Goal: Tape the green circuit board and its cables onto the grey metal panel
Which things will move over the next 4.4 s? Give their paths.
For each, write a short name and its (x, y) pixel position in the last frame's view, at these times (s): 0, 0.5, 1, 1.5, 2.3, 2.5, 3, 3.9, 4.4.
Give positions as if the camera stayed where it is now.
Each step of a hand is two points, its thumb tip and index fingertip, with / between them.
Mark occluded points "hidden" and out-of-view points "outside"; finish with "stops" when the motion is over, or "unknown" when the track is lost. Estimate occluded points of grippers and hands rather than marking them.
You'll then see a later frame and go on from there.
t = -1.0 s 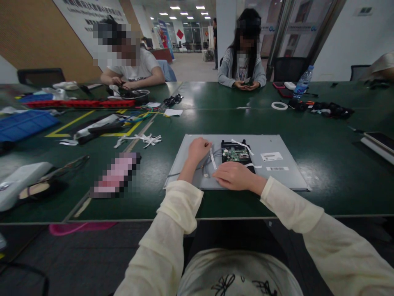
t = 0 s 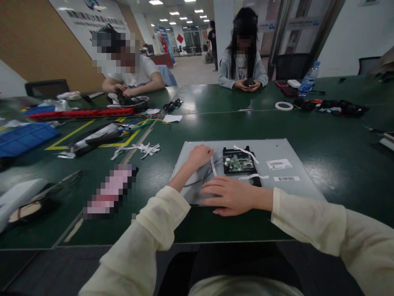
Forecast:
grey metal panel: (244, 171) (244, 171) (244, 171) (238, 175) (250, 152) (255, 149) (270, 145) (313, 144) (327, 144)
green circuit board with black bracket and cables: (239, 165) (239, 165) (239, 165) (239, 165) (247, 145) (251, 141) (262, 138) (315, 143) (336, 145)
white tape strip: (213, 166) (211, 163) (224, 131) (224, 131) (224, 131) (224, 131) (224, 131) hidden hidden
left hand: (213, 150)/(208, 157) (216, 149)/(209, 155) (226, 154)/(214, 155) (254, 209)/(262, 195) (238, 177)/(233, 149) (230, 165)/(226, 145) (228, 163)/(227, 147) unknown
right hand: (215, 213)/(204, 205) (212, 204)/(200, 198) (211, 204)/(202, 198) (208, 201)/(199, 195) (223, 170)/(217, 163) (227, 164)/(219, 155) (234, 153)/(231, 145) (274, 139)/(276, 134) (292, 136)/(296, 133)

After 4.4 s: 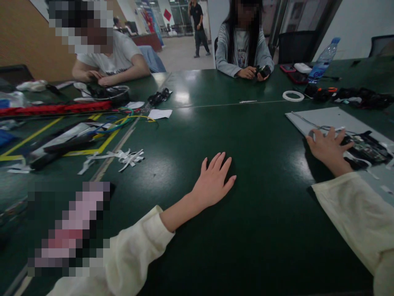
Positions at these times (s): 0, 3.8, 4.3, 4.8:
green circuit board with black bracket and cables: (366, 149) hidden (329, 138) (321, 138)
white tape strip: hidden hidden (329, 148) (325, 136)

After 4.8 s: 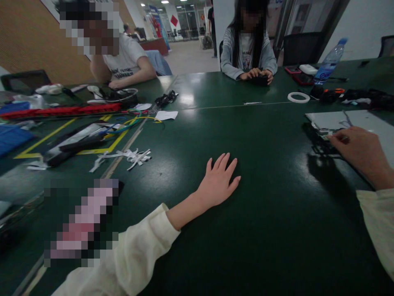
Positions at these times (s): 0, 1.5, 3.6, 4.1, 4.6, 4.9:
green circuit board with black bracket and cables: (328, 139) (320, 142) (307, 146) (307, 146) (306, 139) (305, 136)
white tape strip: (332, 136) hidden (215, 196) stops
right hand: (329, 140)/(334, 142) (306, 147)/(306, 145) (209, 190)/(196, 185) (243, 171)/(231, 154) (318, 155)/(302, 144) (313, 151)/(310, 148)

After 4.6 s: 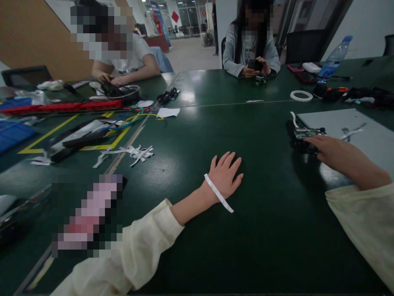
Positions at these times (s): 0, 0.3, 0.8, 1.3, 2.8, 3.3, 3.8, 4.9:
green circuit board with black bracket and cables: (310, 136) (309, 134) (344, 114) (260, 160) (244, 173) (247, 177) stops
white tape strip: (294, 121) (294, 121) (294, 121) (234, 151) (227, 158) (235, 157) (254, 187) (249, 169)
white tape strip: (219, 192) (219, 192) (219, 192) (207, 183) (204, 180) (202, 195) (212, 213) (205, 197)
right hand: (321, 153)/(305, 142) (316, 149)/(313, 146) (346, 129)/(354, 133) (279, 176)/(276, 180) (259, 208)/(253, 200) (266, 189)/(254, 179) (264, 183)/(256, 191) (264, 177)/(259, 169)

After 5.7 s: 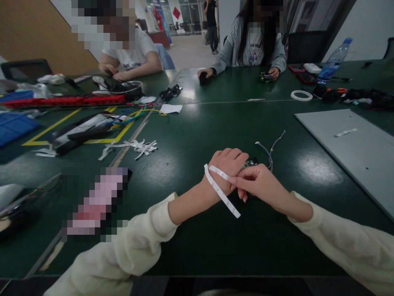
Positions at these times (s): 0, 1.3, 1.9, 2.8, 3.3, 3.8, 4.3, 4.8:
green circuit board with black bracket and cables: (247, 169) (247, 169) (247, 169) (247, 170) (247, 171) (242, 168) (243, 163) (245, 156)
white tape strip: (346, 132) hidden (340, 118) (237, 166) (225, 158) (226, 154) (222, 149) (221, 145)
white tape strip: (221, 173) (230, 186) (230, 185) (230, 183) (216, 168) stops
white tape strip: (222, 193) (218, 189) (217, 189) (217, 193) (202, 170) (208, 172) (211, 177) (210, 179)
left hand: (243, 170)/(245, 162) (249, 200)/(252, 163) (249, 200)/(252, 164) (250, 186)/(262, 162) (235, 181)/(248, 157) (236, 173)/(233, 163) (239, 164)/(231, 154) (238, 152)/(231, 146)
right hand: (230, 185)/(233, 192) (347, 130)/(346, 133) (337, 125)/(331, 136) (247, 172)/(244, 185) (276, 145)/(267, 148) (272, 152)/(265, 152) (271, 151)/(265, 149) (263, 157)/(256, 148)

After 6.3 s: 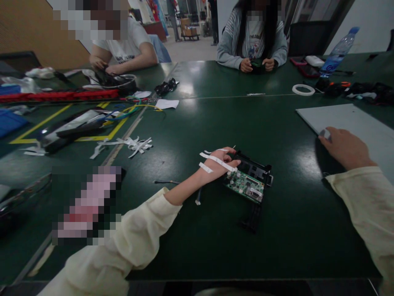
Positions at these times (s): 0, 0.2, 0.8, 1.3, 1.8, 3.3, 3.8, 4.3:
grey metal panel: (361, 143) (360, 143) (360, 143) (355, 145) (345, 144) (274, 171) stops
green circuit board with black bracket and cables: (246, 186) (246, 186) (247, 185) (246, 186) (244, 186) (242, 159) (246, 165) (246, 165)
white tape strip: (219, 153) (219, 153) (220, 153) (218, 153) (217, 153) (208, 144) (215, 146) (218, 150)
white tape strip: (219, 161) (219, 162) (219, 162) (218, 162) (218, 161) (207, 147) (213, 154) (210, 163)
white tape strip: (206, 168) (206, 168) (207, 168) (205, 168) (204, 167) (192, 156) (196, 159) (197, 166)
left hand: (239, 163)/(237, 156) (239, 162)/(237, 157) (239, 163)/(237, 156) (238, 163)/(238, 159) (238, 162)/(236, 158) (231, 141)/(225, 134) (233, 155)/(230, 141) (227, 179)/(237, 142)

